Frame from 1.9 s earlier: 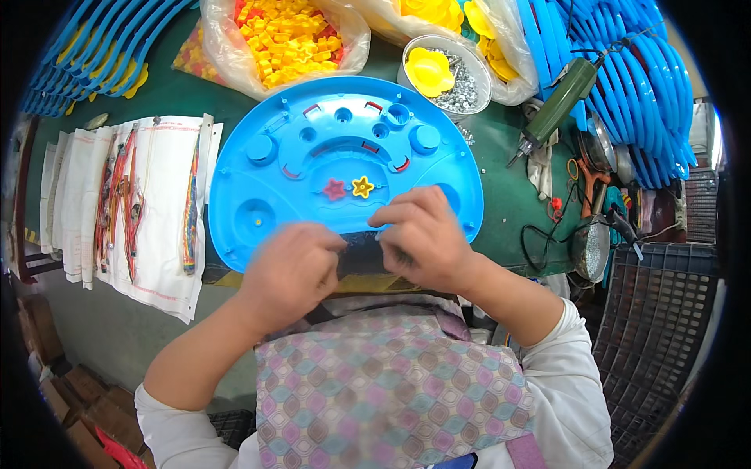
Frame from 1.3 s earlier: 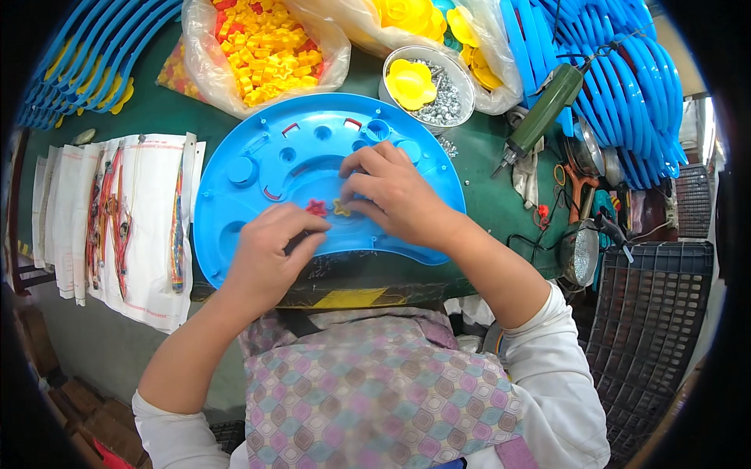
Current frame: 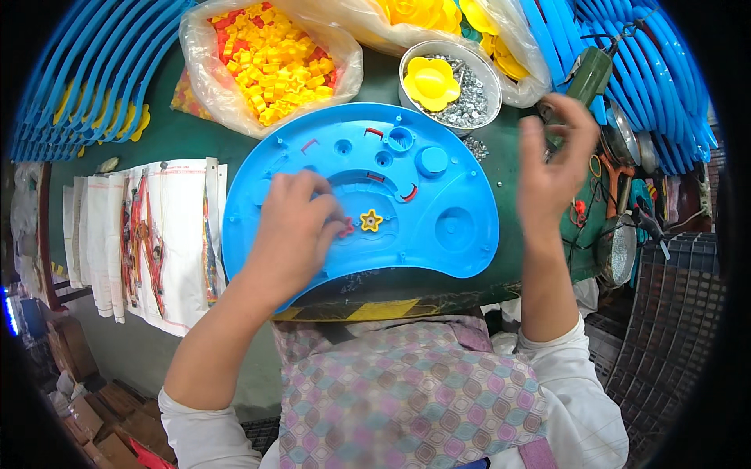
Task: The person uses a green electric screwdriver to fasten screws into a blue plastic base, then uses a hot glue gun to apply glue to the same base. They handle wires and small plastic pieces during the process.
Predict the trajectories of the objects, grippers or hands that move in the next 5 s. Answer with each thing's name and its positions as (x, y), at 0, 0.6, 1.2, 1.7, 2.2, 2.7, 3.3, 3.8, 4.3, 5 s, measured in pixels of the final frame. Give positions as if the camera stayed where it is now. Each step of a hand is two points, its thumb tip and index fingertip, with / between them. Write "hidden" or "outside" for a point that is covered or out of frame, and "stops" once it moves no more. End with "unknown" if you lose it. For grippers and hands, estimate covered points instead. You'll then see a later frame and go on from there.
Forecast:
green electric screwdriver: (583, 84) (616, 143) (431, 278) (320, 406) (225, 401) (266, 351) (283, 345) (289, 325) (306, 338) (361, 314)
left hand: (333, 229)/(335, 219) (340, 224)/(331, 220) (317, 302)/(322, 292) (342, 304)/(337, 294) (319, 292)/(309, 285) (173, 272)/(167, 278) (163, 255)/(159, 255) (160, 231)/(156, 233) (144, 230)/(150, 230) (131, 260)/(125, 255)
right hand: (524, 119)/(551, 99) (642, 149)/(601, 110) (383, 345)/(345, 242) (476, 417)/(367, 240) (400, 438)/(305, 242) (424, 374)/(357, 191) (439, 365)/(372, 189) (430, 344)/(371, 187) (440, 363)/(384, 195) (479, 330)/(410, 176)

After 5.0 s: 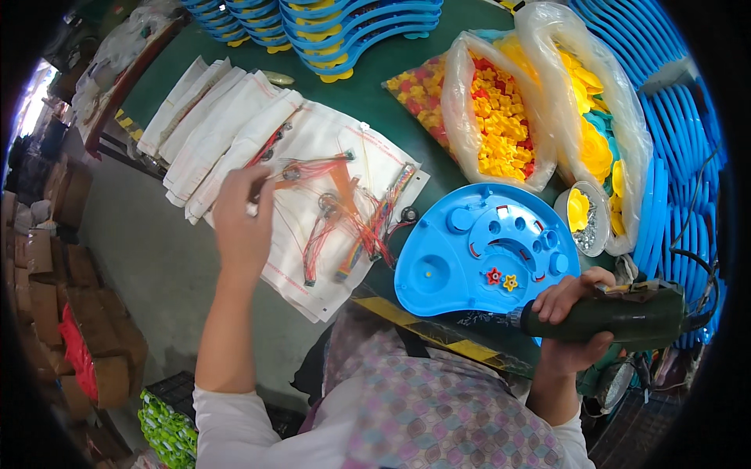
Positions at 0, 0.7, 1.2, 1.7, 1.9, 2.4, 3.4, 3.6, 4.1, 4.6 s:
green electric screwdriver: (603, 315) (605, 317) (434, 206) (549, 216) (532, 238) (537, 246) (535, 255) (536, 258) (547, 258) (536, 276)
wire harness with brown circuit board and speaker: hidden (271, 151) (340, 164) (431, 154) (443, 190) (458, 210) (459, 221) (464, 228) (466, 219) (447, 227)
red wire harness with circuit board: (329, 208) (329, 208) (329, 208) (329, 208) (329, 208) (329, 208) (355, 209) (357, 206) (366, 209) (343, 200)
left hand: (269, 181)/(265, 171) (279, 175)/(273, 168) (325, 181)/(317, 174) (292, 182)/(293, 159) (295, 194)/(295, 166) (286, 205)/(279, 196) (347, 225)/(348, 214) (350, 206)/(346, 197) (362, 235)/(358, 226) (408, 216)/(412, 206)
right hand: (609, 345)/(585, 271) (607, 345)/(583, 272) (418, 248)/(378, 194) (550, 240)/(474, 166) (521, 271)/(472, 199) (525, 265)/(494, 210) (522, 276)/(492, 227) (526, 277)/(495, 233) (541, 274)/(506, 229) (519, 309)/(491, 258)

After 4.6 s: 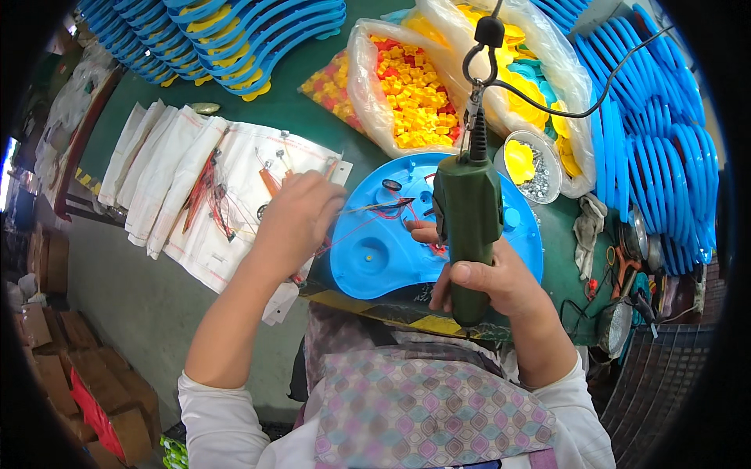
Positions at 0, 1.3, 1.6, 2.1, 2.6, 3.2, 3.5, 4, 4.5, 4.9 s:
green electric screwdriver: (469, 234) (578, 226) (561, 225) (531, 231) (583, 257) (556, 247) (572, 259) (566, 301) (557, 308) (589, 304)
wire harness with brown circuit board and speaker: (378, 208) (379, 233) (421, 209) (463, 232) (440, 249) (437, 252) (443, 252) (447, 246) (445, 246) (456, 247)
left hand: (336, 206)/(338, 196) (379, 240)/(392, 233) (401, 227)/(406, 213) (437, 251)/(441, 235) (427, 258)/(434, 248) (427, 259)/(430, 247) (427, 258)/(432, 246) (429, 252)/(430, 243) (428, 258)/(435, 243) (455, 304)/(461, 288)
right hand: (452, 271)/(422, 227) (580, 254)/(525, 209) (557, 257)/(511, 218) (526, 257)/(492, 237) (603, 293)/(541, 199) (548, 282)/(496, 201) (595, 317)/(523, 208) (571, 350)/(525, 264) (557, 349)/(523, 265) (625, 351)/(591, 259)

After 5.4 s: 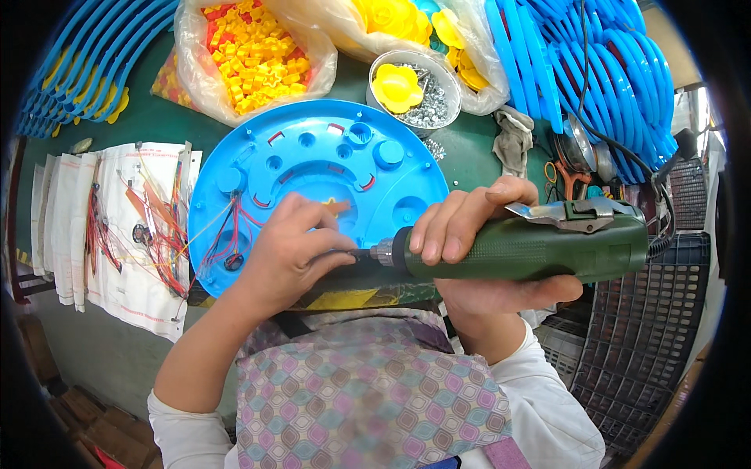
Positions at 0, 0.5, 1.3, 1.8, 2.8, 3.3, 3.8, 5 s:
green electric screwdriver: (519, 244) (523, 219) (466, 172) (390, 177) (437, 136) (300, 204) (350, 200) (430, 162)
wire harness with brown circuit board and speaker: (334, 208) (251, 218) (336, 213) (298, 224) (299, 217) (246, 251) (293, 221) (310, 209)
left hand: (346, 263)/(347, 247) (349, 237)/(346, 223) (333, 226)/(328, 215) (291, 226)/(286, 212) (235, 230)/(220, 213) (245, 249)/(243, 233) (242, 273)/(242, 252) (324, 152)/(331, 122)
right hand: (590, 308)/(499, 176) (591, 296)/(492, 144) (488, 249)/(379, 131) (375, 267)/(301, 145) (531, 122)/(368, 103) (289, 242)/(267, 225) (341, 236)/(304, 220) (455, 162)/(368, 146)

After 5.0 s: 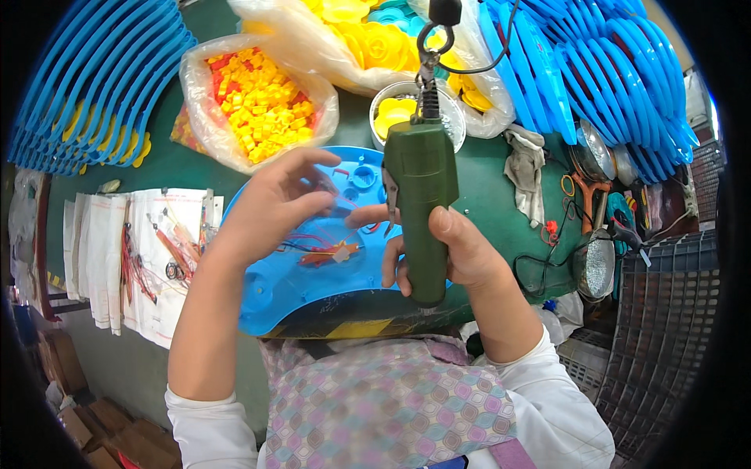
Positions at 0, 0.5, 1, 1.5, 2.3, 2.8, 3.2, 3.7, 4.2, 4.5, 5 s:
green electric screwdriver: (422, 205) (474, 193) (556, 175) (564, 195) (580, 216) (558, 242) (557, 247) (546, 259) (530, 258) (521, 256) (538, 259)
wire harness with brown circuit board and speaker: (319, 252) (326, 254) (325, 255) (340, 253) (318, 249) stops
left hand: (328, 199)/(334, 167) (361, 186)/(362, 167) (354, 190)/(361, 177) (366, 202)/(369, 182) (423, 242)/(425, 213) (409, 265)/(408, 254) (405, 265)/(407, 255) (402, 273)/(401, 261) (395, 275)/(386, 265) (395, 276)/(384, 268) (401, 278)/(402, 262)
right hand: (439, 210)/(368, 190) (492, 193)/(415, 182) (587, 194)/(501, 152) (563, 205)/(529, 156) (622, 260)/(576, 157) (599, 295)/(537, 194) (596, 310)/(529, 201) (576, 325)/(504, 213) (514, 323)/(478, 213) (508, 309)/(460, 215) (575, 326)/(501, 217)

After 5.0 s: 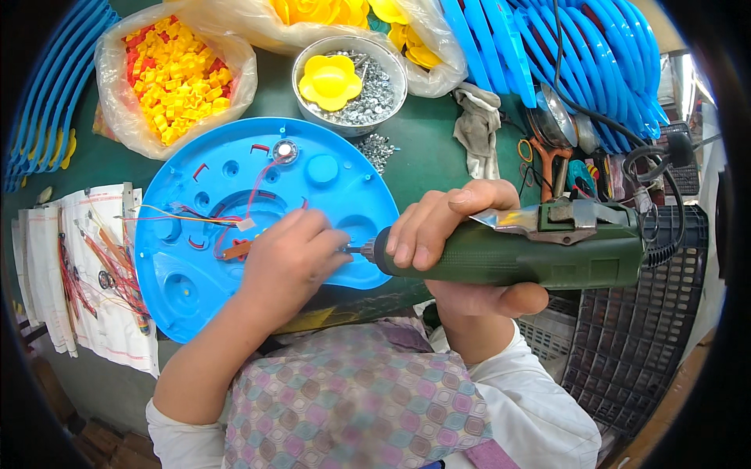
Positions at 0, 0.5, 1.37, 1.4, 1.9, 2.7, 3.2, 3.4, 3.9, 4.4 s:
green electric screwdriver: (508, 246) (519, 249) (499, 248) (498, 247) (472, 244) (210, 298) (158, 303) (157, 301) (166, 300) (203, 279)
left hand: (342, 261)/(341, 243) (346, 262)/(331, 256) (338, 259)/(334, 250) (338, 259)/(333, 250) (340, 257)/(329, 251) (201, 296)/(184, 298) (192, 311)/(175, 312) (196, 311)/(179, 312) (203, 315)/(184, 315) (202, 316)/(194, 301)
right hand: (554, 326)/(458, 192) (569, 323)/(482, 195) (508, 320)/(431, 189) (504, 318)/(430, 188) (438, 310)/(367, 183) (216, 391)/(169, 224) (153, 366)/(140, 244) (150, 364)/(142, 244) (156, 369)/(146, 269) (262, 355)/(163, 207)

